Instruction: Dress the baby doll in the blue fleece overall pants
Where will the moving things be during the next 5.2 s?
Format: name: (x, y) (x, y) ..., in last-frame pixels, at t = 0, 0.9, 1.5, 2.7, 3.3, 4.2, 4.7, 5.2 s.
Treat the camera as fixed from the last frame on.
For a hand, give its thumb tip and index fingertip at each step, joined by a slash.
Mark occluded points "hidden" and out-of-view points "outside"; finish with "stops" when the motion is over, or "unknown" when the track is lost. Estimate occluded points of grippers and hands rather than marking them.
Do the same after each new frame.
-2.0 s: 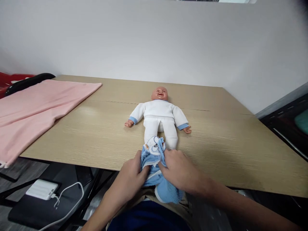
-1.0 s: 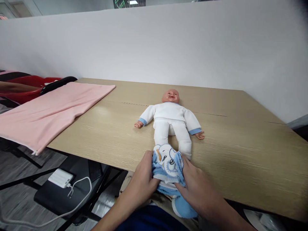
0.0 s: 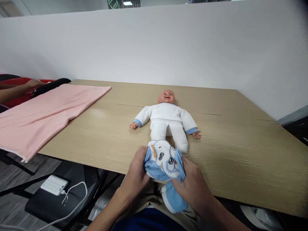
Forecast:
blue fleece overalls: (166, 169) (161, 162) (162, 163) (162, 156) (162, 145) (167, 144) (170, 146) (173, 142)
left hand: (151, 166)/(155, 155) (155, 163)/(151, 151) (159, 158)/(148, 150) (152, 162)/(154, 137) (153, 153)/(157, 138) (148, 124)/(148, 124) (178, 136)/(173, 130) (177, 135)/(178, 137)
right hand: (173, 171)/(165, 155) (164, 169)/(159, 152) (163, 164)/(160, 147) (167, 159)/(167, 146) (171, 141)/(169, 133) (181, 137)/(176, 133) (182, 141)/(180, 133) (187, 132)/(182, 130)

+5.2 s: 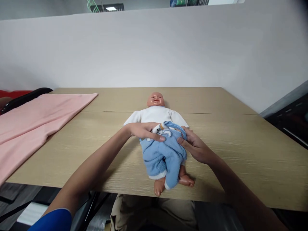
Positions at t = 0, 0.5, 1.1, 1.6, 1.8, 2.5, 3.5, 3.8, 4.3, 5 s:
blue fleece overalls: (163, 151) (167, 156) (172, 165) (173, 160) (174, 159) (176, 174) (176, 173) (175, 169) (172, 162) (170, 154)
left hand: (166, 143)/(168, 144) (162, 159)/(169, 155) (162, 167)/(171, 160) (170, 169)/(175, 162) (179, 167)/(174, 161) (176, 168)/(181, 154) (179, 166)/(184, 150) (178, 165)/(185, 150) (176, 167)/(173, 157) (179, 143)/(170, 140)

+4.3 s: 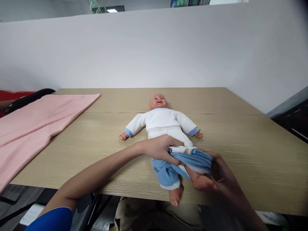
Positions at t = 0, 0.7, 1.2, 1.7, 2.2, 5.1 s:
blue fleece overalls: (179, 164) (176, 156) (176, 152) (171, 144) (168, 138) hidden
left hand: (184, 169)/(180, 159) (186, 144)/(176, 141) (163, 147)/(158, 142) (148, 126)/(148, 126) (152, 124)/(150, 126) unknown
right hand: (197, 170)/(198, 156) (197, 138)/(189, 141) (182, 135)/(179, 135) (176, 119)/(177, 121) (175, 120)/(173, 123) unknown

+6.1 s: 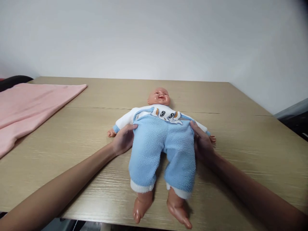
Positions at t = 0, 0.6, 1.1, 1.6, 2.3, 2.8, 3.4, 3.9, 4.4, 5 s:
blue fleece overalls: (164, 142) (162, 140) (159, 135) (158, 135) (154, 132) (158, 135) (157, 135) (161, 138) stops
baby doll: (163, 126) (162, 126) (159, 122) (161, 125) (157, 122) (157, 120) (157, 121) (157, 121) (158, 120) (156, 118)
right hand: (188, 121)/(182, 121) (183, 114)/(183, 114) (176, 112)/(177, 107) (134, 113)/(127, 110) (143, 108)/(135, 106) (137, 109)/(136, 108) (146, 103)/(148, 105) (148, 102)/(151, 104) (148, 103)/(153, 105) (153, 100)/(154, 103)

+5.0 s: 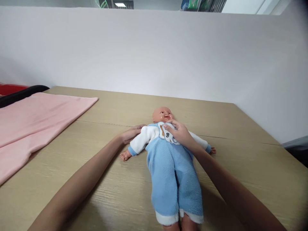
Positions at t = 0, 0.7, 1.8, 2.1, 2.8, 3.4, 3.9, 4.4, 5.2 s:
blue fleece overalls: (172, 163) (172, 168) (173, 169) (173, 170) (174, 173) (172, 172) (171, 171) (167, 167) (168, 167)
left hand: (150, 130)/(150, 130) (149, 125)/(148, 125) (193, 149)/(192, 147) (194, 138)/(189, 138) (188, 132)/(187, 132) (184, 131)/(184, 128) (179, 128)/(180, 129) (175, 126)/(179, 127) (171, 122)/(173, 123)
right hand: (164, 125)/(164, 127) (180, 135)/(179, 137) (186, 144)/(193, 135) (192, 147)/(189, 145) (192, 135)/(192, 138) (185, 130)/(185, 134) (184, 132)/(184, 135) (179, 132)/(178, 132) (202, 132)/(192, 127)

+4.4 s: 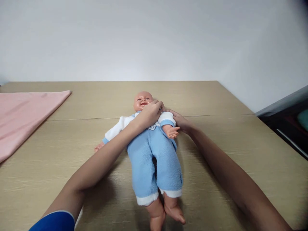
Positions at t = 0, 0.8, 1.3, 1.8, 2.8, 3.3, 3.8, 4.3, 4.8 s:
left hand: (159, 110)/(163, 111) (154, 107)/(157, 108) (158, 109)/(158, 109) (157, 115)/(159, 113) (132, 134)/(132, 140) (129, 134)/(130, 137) (133, 132)/(132, 136) (129, 133)/(130, 133) (182, 126)/(179, 114)
right hand: (164, 116)/(164, 116) (184, 113)/(175, 109) (191, 115)/(188, 105) (194, 113)/(191, 108) (193, 112)/(187, 113) (171, 129)/(171, 129) (175, 126)/(176, 130) (173, 127)/(174, 126) (177, 135)/(177, 137)

